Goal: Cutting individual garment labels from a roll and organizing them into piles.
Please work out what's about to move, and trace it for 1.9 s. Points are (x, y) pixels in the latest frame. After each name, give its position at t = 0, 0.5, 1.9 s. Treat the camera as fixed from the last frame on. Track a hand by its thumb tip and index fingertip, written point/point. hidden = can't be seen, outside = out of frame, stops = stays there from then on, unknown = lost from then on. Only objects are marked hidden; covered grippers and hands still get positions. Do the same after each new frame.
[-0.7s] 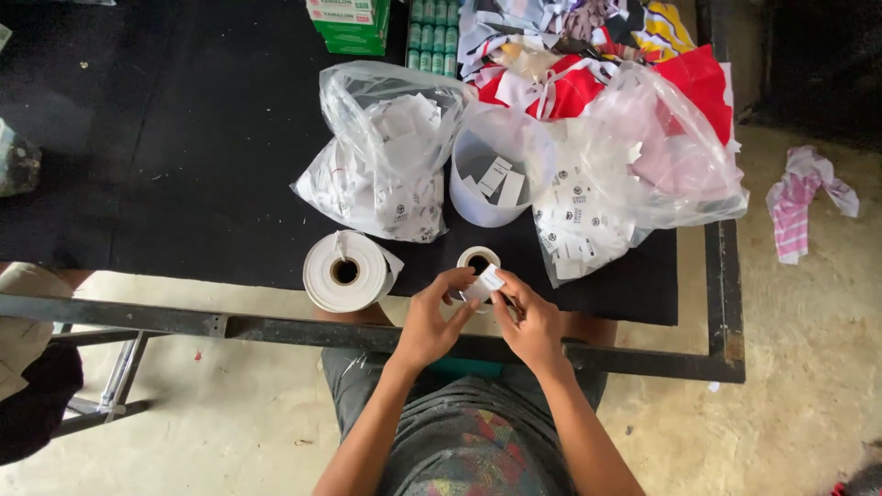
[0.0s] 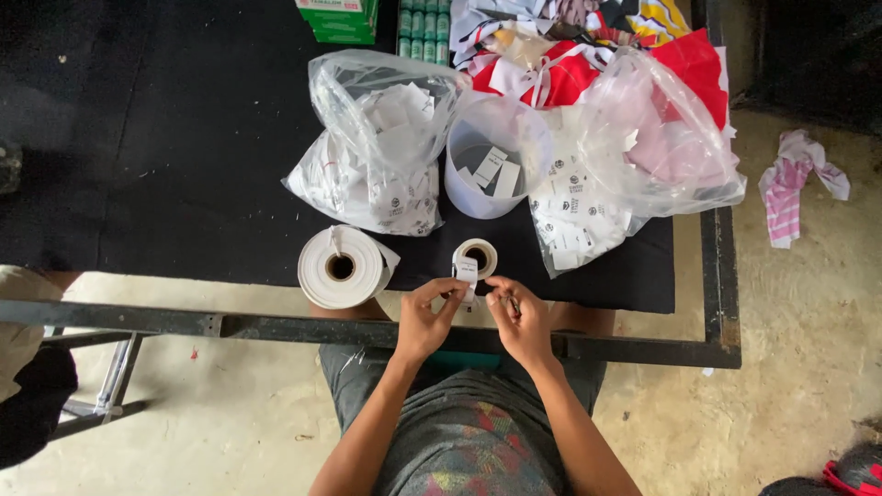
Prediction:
white garment label strip: (467, 278) (465, 268) (478, 256)
small thread snips: (511, 304) (508, 301) (515, 271)
left hand: (463, 286)/(467, 284) (470, 296)/(467, 264) (474, 292)/(469, 275)
right hand: (492, 293)/(489, 284) (493, 296)/(489, 284) (487, 257)/(487, 258)

